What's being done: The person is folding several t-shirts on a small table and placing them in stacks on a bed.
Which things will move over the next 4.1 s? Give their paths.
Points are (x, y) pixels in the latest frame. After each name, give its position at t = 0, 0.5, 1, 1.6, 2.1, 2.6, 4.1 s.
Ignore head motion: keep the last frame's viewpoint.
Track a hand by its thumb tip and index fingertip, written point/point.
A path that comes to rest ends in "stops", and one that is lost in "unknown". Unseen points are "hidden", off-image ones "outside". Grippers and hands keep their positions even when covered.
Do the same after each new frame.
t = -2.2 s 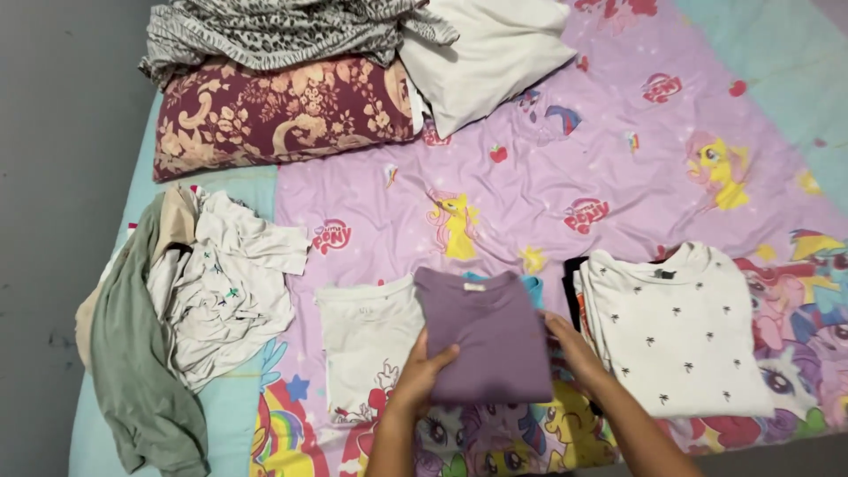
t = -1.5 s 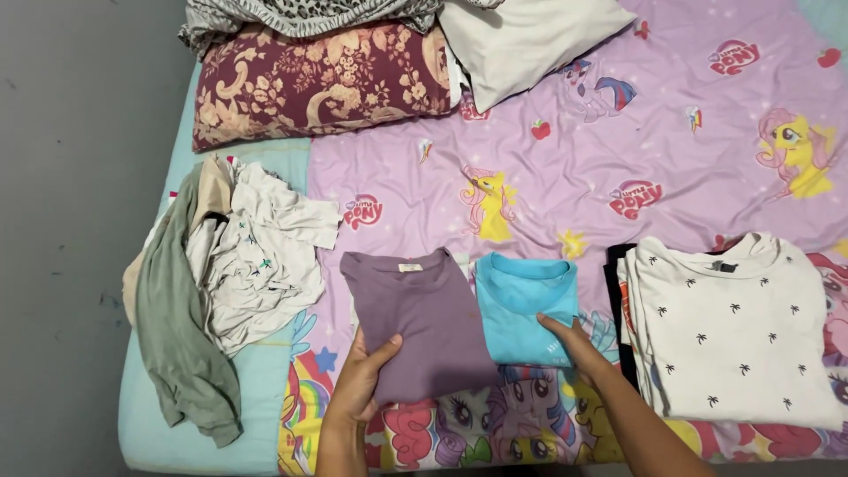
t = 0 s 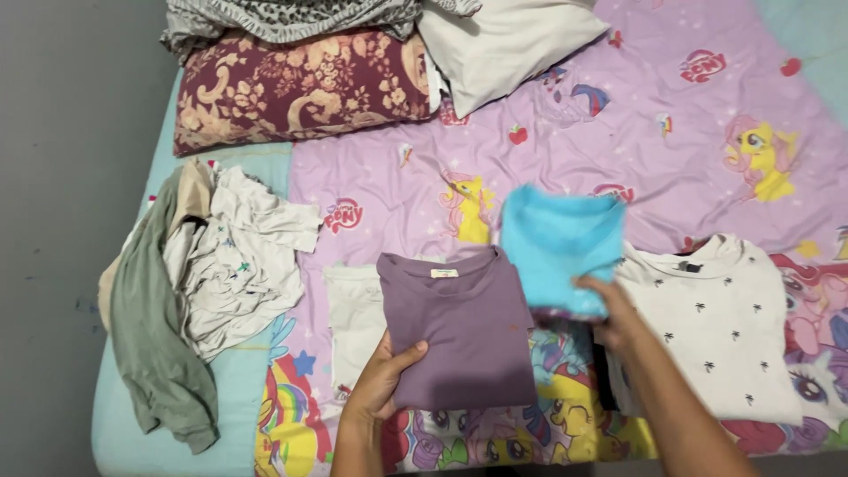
folded purple t-shirt: (458, 331) (525, 298) hidden hidden hidden hidden hidden
stack of folded shirts with turquoise top shirt: (562, 253) (708, 190) (573, 273) (530, 319) (515, 313) (515, 313) hidden
sage green printed t-shirt: (154, 325) (154, 325) (154, 325) (154, 325) (154, 325) (154, 325) outside
left hand: (426, 344)/(421, 312) (494, 313)/(486, 284) (477, 293)/(512, 302) (499, 319)/(491, 306) (481, 331)/(473, 315) (287, 325)/(278, 312) outside
right hand: (577, 282)/(575, 274) (705, 232)/(719, 205) (604, 304)/(590, 293) (555, 341)/(579, 310) (493, 341)/(493, 305) (302, 342)/(286, 315) outside

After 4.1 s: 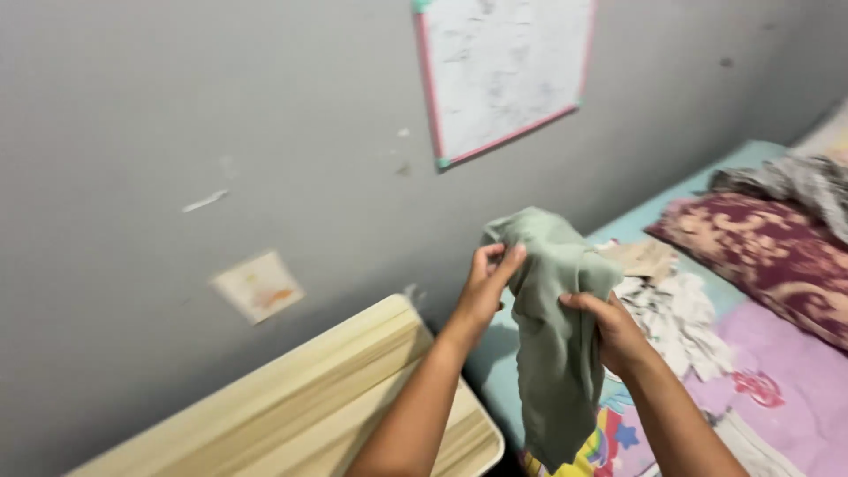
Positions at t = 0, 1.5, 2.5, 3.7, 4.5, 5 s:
sage green printed t-shirt: (554, 325) (154, 433) (158, 351) (349, 431) (307, 464) outside
left hand: (518, 254)/(504, 249) outside outside (149, 447)/(147, 411) outside/(206, 463) outside
right hand: (569, 297)/(554, 282) (103, 385)/(113, 358) (271, 166)/(261, 161) outside (401, 387)/(429, 377) (403, 441)/(437, 405)

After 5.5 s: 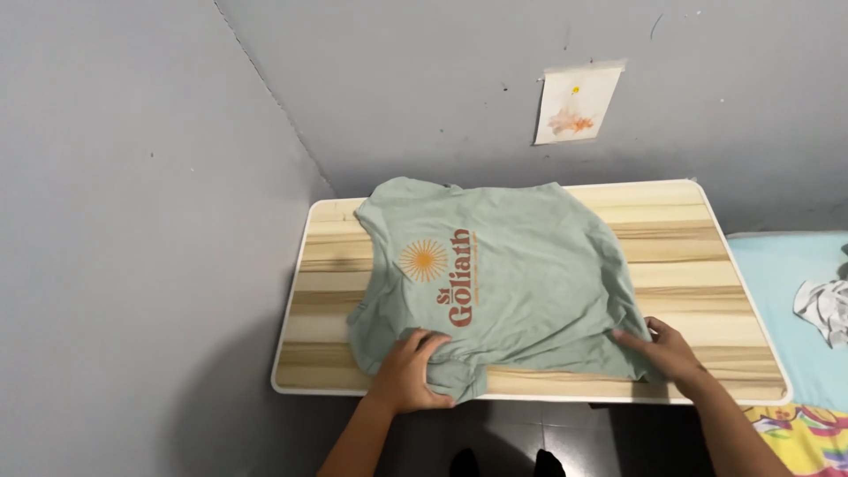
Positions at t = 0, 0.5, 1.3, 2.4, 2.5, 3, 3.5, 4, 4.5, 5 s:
sage green printed t-shirt: (493, 285) (509, 295) (492, 270) (500, 272) (500, 279) (473, 302) (469, 285) (474, 288) (479, 288) (490, 285)
left hand: (450, 394)/(447, 337) (397, 357)/(395, 360) (382, 278)/(377, 287) (353, 341)/(358, 332) (347, 340)/(348, 332) (517, 300)/(517, 276) (546, 295)/(535, 261) (550, 295)/(533, 260) (546, 288)/(531, 255) (531, 324)/(529, 296)
right hand: (615, 333)/(628, 330) (657, 347)/(682, 309) (623, 259)/(647, 264) (655, 343)/(654, 325) (657, 347)/(655, 332) (588, 296)/(589, 303) (608, 246)/(601, 228) (642, 231)/(653, 231) (601, 201)/(615, 203) (618, 327)/(628, 316)

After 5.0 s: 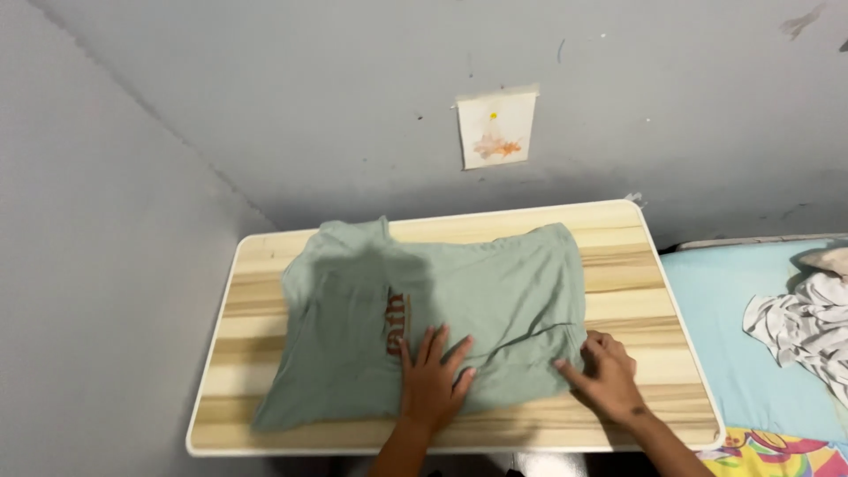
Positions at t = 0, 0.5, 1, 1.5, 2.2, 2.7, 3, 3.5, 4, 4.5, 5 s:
sage green printed t-shirt: (431, 325) (424, 330) (438, 341) (444, 343) (444, 339) (448, 334) (451, 339) (440, 330) (442, 327) (450, 330) (452, 328)
left hand: (471, 371)/(468, 340) (397, 359)/(387, 338) (329, 380)/(290, 374) (322, 377)/(294, 368) (309, 376)/(293, 382) (304, 364)/(294, 358) (322, 326)/(308, 310) (292, 346)/(292, 341) (302, 378)/(285, 366) (290, 362)/(290, 363) (315, 370)/(298, 353)
right hand: (565, 360)/(576, 344) (592, 359)/(618, 346) (560, 333)/(580, 339) (610, 318)/(608, 331) (602, 357)/(602, 363) (573, 354)/(574, 327) (397, 337)/(404, 320) (375, 338)/(377, 330) (385, 368)/(395, 350) (380, 358)/(390, 351) (387, 370)/(405, 348)

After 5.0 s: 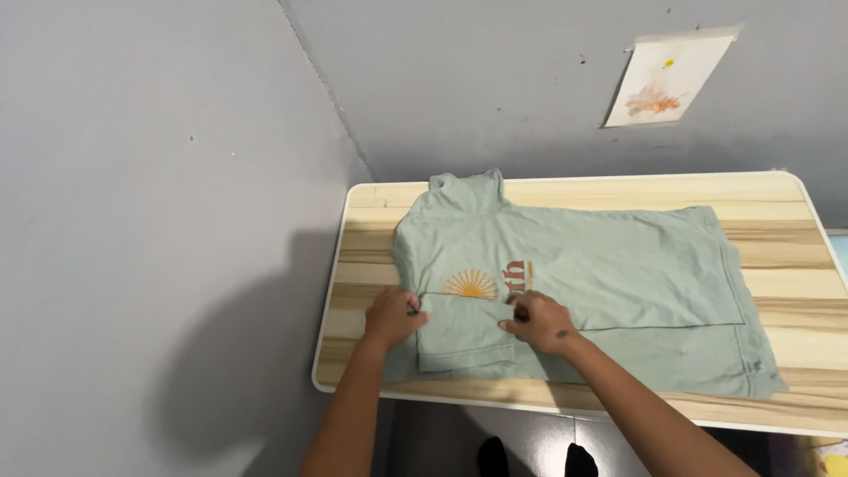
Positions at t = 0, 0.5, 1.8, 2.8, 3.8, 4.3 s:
sage green printed t-shirt: (567, 294) (564, 295) (539, 304) (559, 335) (558, 337) (580, 336)
left hand: (428, 317)/(410, 299) (412, 342)/(403, 327) (416, 194)/(417, 203) (400, 345)/(414, 336) (376, 276)/(377, 288) (467, 339)/(440, 300)
right hand: (503, 326)/(520, 307) (608, 362)/(609, 333) (657, 240)/(671, 252) (743, 318)/(748, 316) (717, 283)/(732, 286) (470, 331)/(473, 321)

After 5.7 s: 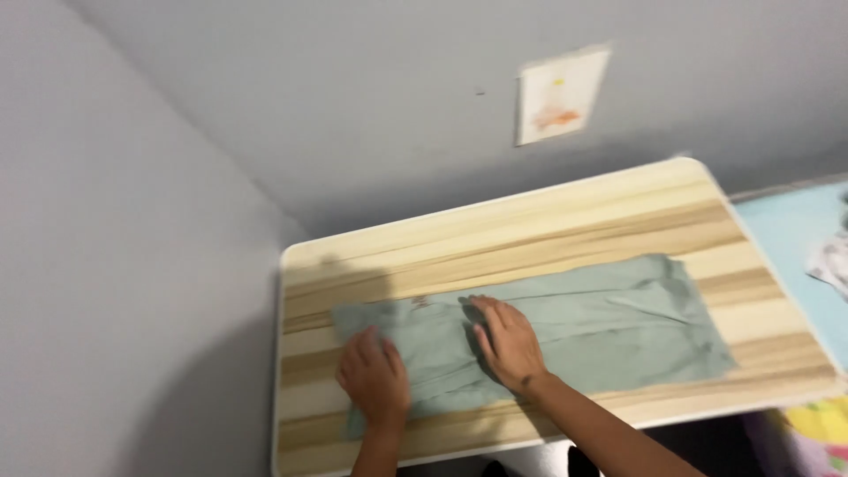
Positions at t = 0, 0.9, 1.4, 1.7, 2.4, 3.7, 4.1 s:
sage green printed t-shirt: (530, 338) (530, 348) (541, 346) (490, 354) (485, 350) (421, 348) (419, 351)
left hand: (391, 340)/(375, 329) (640, 317)/(616, 284) (639, 324)/(611, 294) (515, 335)/(546, 327) (604, 342)/(557, 311) (377, 368)/(371, 368) (419, 323)/(401, 296)
right hand: (481, 321)/(485, 300) (662, 313)/(681, 315) (664, 314)/(655, 269) (596, 297)/(587, 280) (571, 299)/(589, 285) (435, 320)/(429, 310) (434, 326)/(429, 300)

